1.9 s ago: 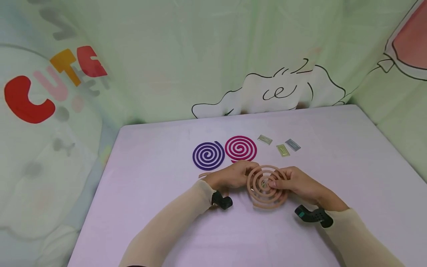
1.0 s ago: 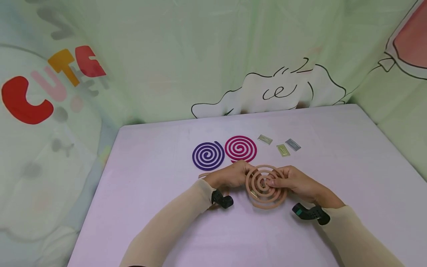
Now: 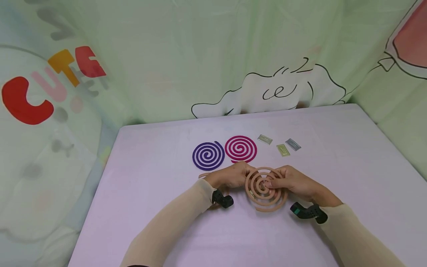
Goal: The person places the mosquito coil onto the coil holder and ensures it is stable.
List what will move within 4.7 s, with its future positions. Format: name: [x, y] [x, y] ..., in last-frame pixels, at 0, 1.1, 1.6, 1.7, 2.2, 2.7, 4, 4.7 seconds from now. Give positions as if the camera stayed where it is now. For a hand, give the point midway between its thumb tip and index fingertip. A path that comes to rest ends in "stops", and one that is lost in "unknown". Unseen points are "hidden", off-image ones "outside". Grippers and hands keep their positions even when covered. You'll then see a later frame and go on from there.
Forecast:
tan spiral mosquito coil: [265, 189] [267, 187] [270, 178] [272, 173] [276, 177] [275, 178] [275, 162] [278, 155]
left hand: [270, 186] [271, 185] [269, 181] [266, 178] [263, 178] stops
right hand: [276, 186] [276, 182] [283, 176] [286, 174] [292, 168] [290, 170] [287, 162] [292, 162]

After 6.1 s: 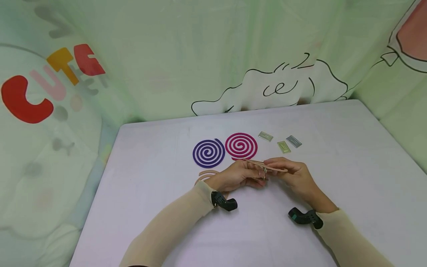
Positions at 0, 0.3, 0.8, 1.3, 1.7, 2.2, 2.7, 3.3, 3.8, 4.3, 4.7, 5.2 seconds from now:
tan spiral mosquito coil: [266, 166] [267, 168] [267, 173] [268, 177] [268, 180] [268, 182] [268, 183] [266, 184] [267, 185] [265, 183] stops
gold metal coil holder: [264, 174] [264, 176] hidden hidden hidden hidden hidden [259, 188] stops
left hand: [274, 174] [274, 176] [276, 174] [276, 179] [274, 182] [273, 182] [271, 183] [272, 183] [272, 182] [263, 178] [259, 173] [260, 177]
right hand: [279, 168] [286, 167] [277, 166] [276, 166] [276, 170] [275, 172] [273, 172] [274, 173] [273, 173] stops

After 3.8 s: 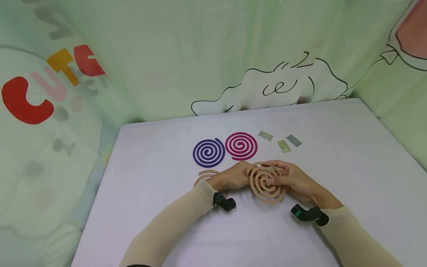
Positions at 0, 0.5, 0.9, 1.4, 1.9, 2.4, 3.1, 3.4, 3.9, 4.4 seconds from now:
tan spiral mosquito coil: [268, 184] [265, 182] [263, 183] [263, 183] [261, 184] stops
left hand: [272, 181] [263, 177] [259, 172] [260, 176] [258, 177] [255, 178] [254, 178] [255, 178] [261, 179] [261, 178]

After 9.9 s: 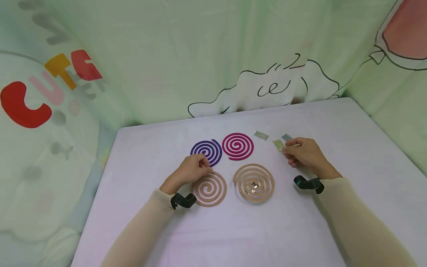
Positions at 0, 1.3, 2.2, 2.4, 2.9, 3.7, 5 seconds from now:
gold metal coil holder: [279, 145] [280, 147] [287, 159] [285, 160] [284, 161] [284, 162] [285, 169]
left hand: [220, 168] [213, 177] stops
right hand: [292, 147] [290, 148] [300, 158] [301, 157] [296, 160] [295, 162] [298, 168]

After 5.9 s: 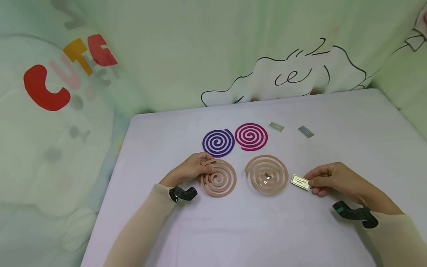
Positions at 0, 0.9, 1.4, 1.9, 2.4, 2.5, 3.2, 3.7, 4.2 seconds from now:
gold metal coil holder: [301, 182] [273, 203] [263, 211] [244, 211] [224, 201] [221, 200] [232, 188] stops
right hand: [316, 181] [289, 200] [278, 207] [259, 208] [239, 199] [237, 197] [246, 185] stops

